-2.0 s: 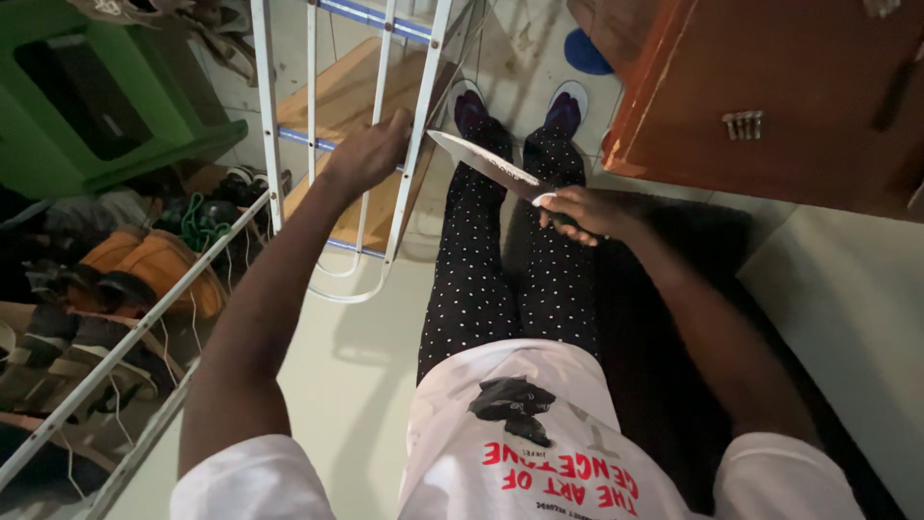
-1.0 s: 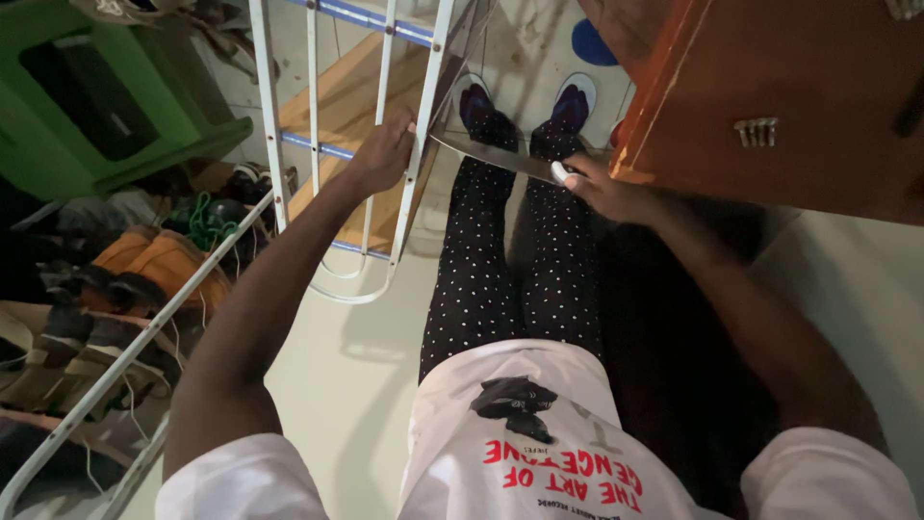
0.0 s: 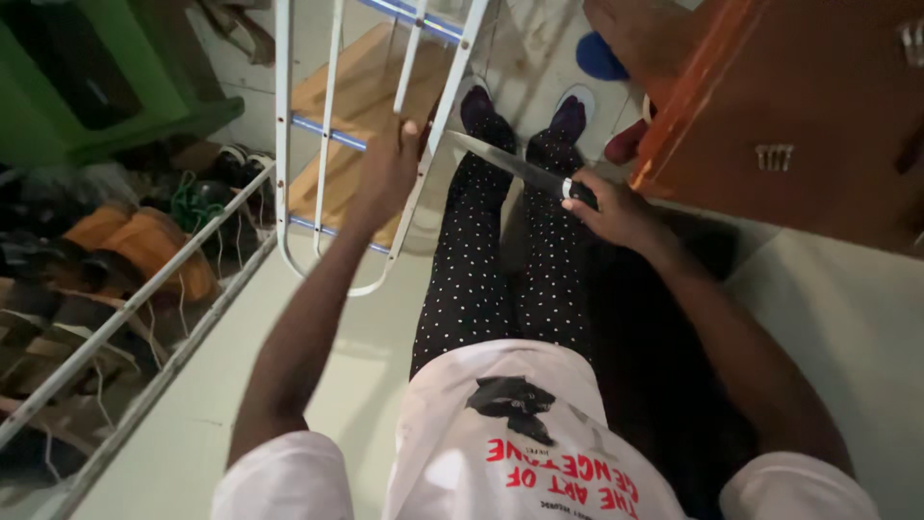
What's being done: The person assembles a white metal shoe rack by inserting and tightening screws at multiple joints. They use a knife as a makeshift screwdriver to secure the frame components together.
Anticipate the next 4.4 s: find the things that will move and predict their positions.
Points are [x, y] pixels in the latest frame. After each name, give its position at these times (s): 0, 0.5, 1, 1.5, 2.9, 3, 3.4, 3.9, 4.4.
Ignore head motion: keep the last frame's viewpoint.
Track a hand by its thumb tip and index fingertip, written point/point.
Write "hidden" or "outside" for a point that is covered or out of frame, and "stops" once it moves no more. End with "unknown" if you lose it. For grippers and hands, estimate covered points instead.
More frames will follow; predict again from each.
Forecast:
large knife with black and white handle: [523, 169] [529, 159] [529, 162] [569, 228] outside stops
white metal shoe rack with blue crossbars: [361, 113] [378, 114] [382, 115] [397, 91] [366, 38] [366, 38] [366, 38] [394, 42] [409, 46]
small screwdriver: hidden hidden hidden hidden [848, 33] [853, 38] [861, 56] [527, 138] [489, 28]
left hand: [409, 126]/[408, 130] [411, 153]/[405, 149] [407, 130]/[403, 126] [394, 138]/[408, 136] [434, 222]/[435, 222] [425, 237]/[425, 237] [390, 262]/[384, 264] [420, 164]/[361, 150] [436, 184]/[405, 172]
right hand: [566, 204]/[574, 188] [565, 195]/[584, 171] [569, 196]/[574, 177] [589, 269]/[608, 243] [829, 52]/[855, 56] [831, 61]/[847, 68] [851, 64]/[853, 53] [517, 152]/[513, 152] [496, 8]/[493, 20]

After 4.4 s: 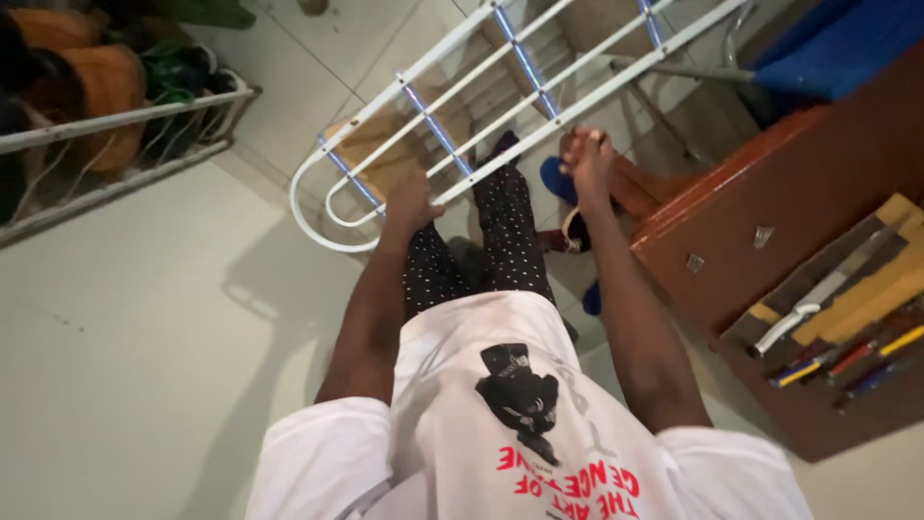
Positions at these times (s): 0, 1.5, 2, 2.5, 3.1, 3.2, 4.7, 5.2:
white metal shoe rack with blue crossbars: [491, 94] [484, 110] [463, 113] [432, 114] [431, 121] stops
small screwdriver: [575, 136] [555, 135] [528, 135] [493, 152] [488, 191] [485, 195] hidden hidden
left hand: [442, 205]/[422, 178] [430, 219]/[409, 203] [401, 222]/[382, 227] [366, 223]/[344, 223] [474, 217]/[467, 209] [473, 216]/[467, 207] [455, 202]/[448, 195] [456, 201]/[450, 194]
right hand: [592, 129]/[578, 132] [566, 126]/[560, 120] [539, 127]/[530, 125] [516, 150]/[503, 146] [483, 190]/[461, 194] [475, 193]/[451, 198] [460, 195]/[437, 191] [461, 192]/[438, 188]

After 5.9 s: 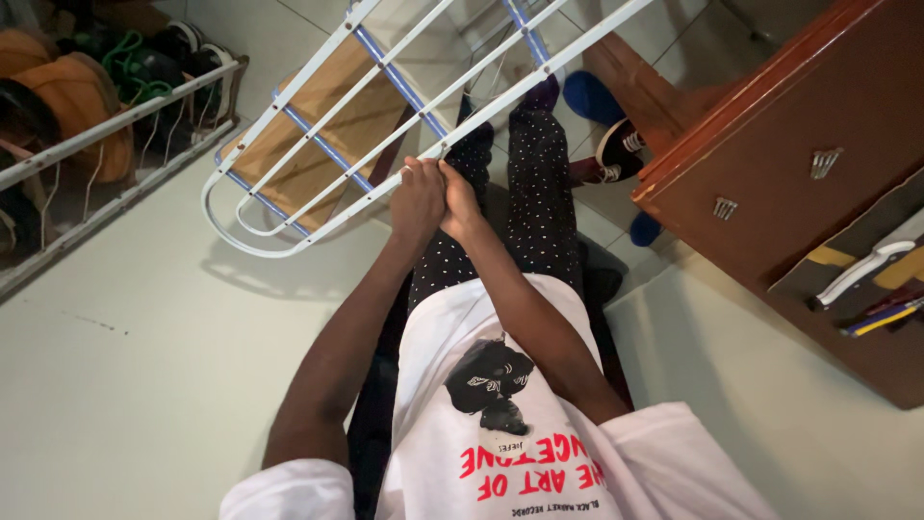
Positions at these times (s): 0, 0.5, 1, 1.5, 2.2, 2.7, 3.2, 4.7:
white metal shoe rack with blue crossbars: [393, 90] [394, 90] [386, 92] [388, 95] [391, 88] [392, 88] [393, 90] [403, 73]
left hand: [436, 177]/[428, 162] [432, 166]/[426, 156] [431, 166]/[429, 171] [412, 183]/[406, 176] [418, 151]/[421, 168] [426, 169]/[411, 157] [423, 169]/[415, 165] [439, 160]/[430, 154]
right hand: [444, 163]/[421, 161] [439, 155]/[419, 150] [425, 160]/[411, 164] [417, 158]/[408, 166] [420, 151]/[397, 154] [436, 155]/[408, 147] [420, 146]/[408, 155] [419, 129]/[412, 133]

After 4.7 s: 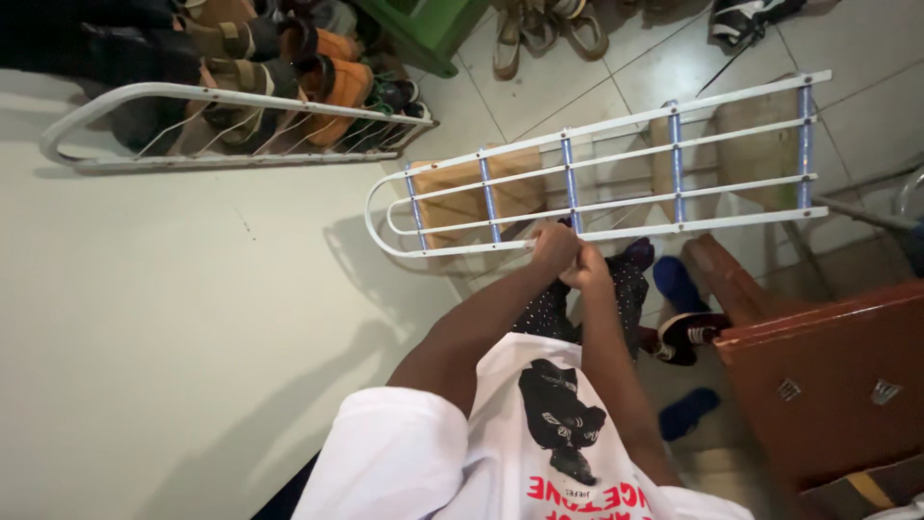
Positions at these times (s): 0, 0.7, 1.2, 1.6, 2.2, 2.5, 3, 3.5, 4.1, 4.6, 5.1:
white metal shoe rack with blue crossbars: [570, 181] [563, 189] [572, 185] [569, 189] [566, 186] [570, 182] [576, 181] [552, 163] [558, 209] [556, 212] [549, 210]
left hand: [564, 253]/[558, 245] [559, 249]/[553, 246] [573, 242]/[566, 246] [555, 251]/[550, 249] [558, 250]/[551, 247] [562, 252]/[557, 250] [566, 244]/[558, 240] [561, 221]/[556, 222] [568, 247]/[568, 239] [575, 265]/[567, 249] [571, 254]/[564, 252]
right hand: [565, 221]/[558, 221] [564, 229]/[554, 233] [572, 240]/[551, 233] [568, 228]/[561, 233] [564, 237]/[553, 236] [576, 235]/[564, 229] [580, 229]/[568, 225] [595, 246]/[603, 241] [595, 255]/[599, 251] [588, 256]/[587, 249] [589, 257]/[597, 247]

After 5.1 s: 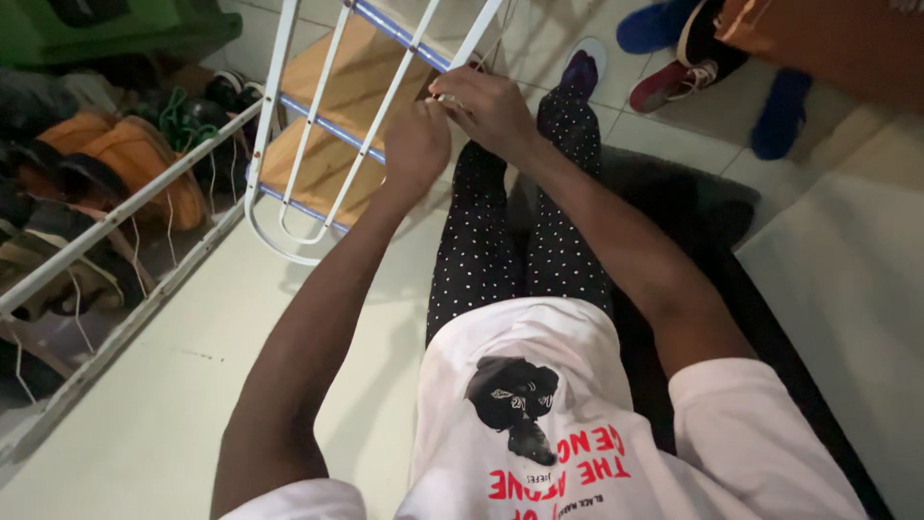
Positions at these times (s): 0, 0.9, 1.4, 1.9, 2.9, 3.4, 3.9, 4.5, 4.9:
white metal shoe rack with blue crossbars: [361, 94] [361, 98] [372, 87] [358, 99] [339, 142] [351, 139] [341, 139] [344, 118] [357, 103]
left hand: [439, 113]/[435, 115] [448, 109]/[429, 104] [460, 105]/[455, 113] [446, 101]/[431, 108] [450, 98]/[436, 88] [456, 87]/[452, 102] [468, 108]/[458, 102] [451, 97]/[449, 102] [452, 103]/[432, 72]
right hand: [442, 105]/[437, 87] [446, 104]/[441, 97] [458, 94]/[444, 87] [452, 100]/[433, 90] [460, 86]/[456, 81] [450, 89]/[444, 82] [461, 98]/[444, 76] [455, 100]/[443, 74] [453, 90]/[425, 87]

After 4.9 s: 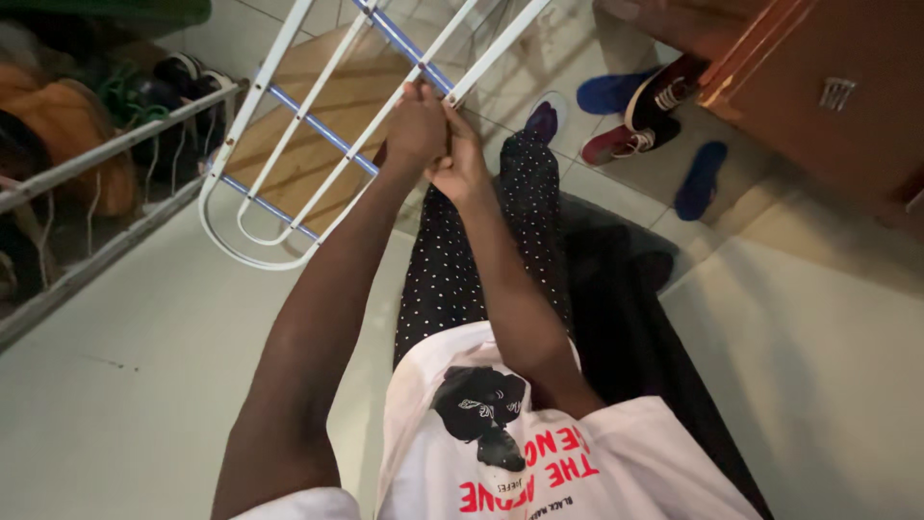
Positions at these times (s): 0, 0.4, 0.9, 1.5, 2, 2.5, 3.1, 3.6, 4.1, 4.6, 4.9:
white metal shoe rack with blue crossbars: [349, 98] [361, 78] [374, 67] [375, 65] [374, 64] [386, 67] [380, 55] [366, 58] [370, 52] [383, 44] [369, 35]
left hand: [439, 117]/[424, 85] [428, 127]/[424, 112] [440, 86]/[421, 86] [434, 119]/[424, 118] [417, 138]/[415, 127] [424, 133]/[412, 118] [421, 139]/[410, 116] [413, 136]/[408, 127] [428, 119]/[424, 121] [434, 113]/[444, 115] [459, 60]/[479, 63]
right hand: [448, 103]/[423, 96] [448, 97]/[432, 95] [453, 104]/[433, 87] [450, 107]/[428, 97] [428, 109]/[416, 111] [447, 105]/[422, 97] [443, 105]/[412, 90] [436, 103]/[411, 103] [421, 104]/[400, 109] [467, 83]/[466, 104] [463, 60]/[463, 74]

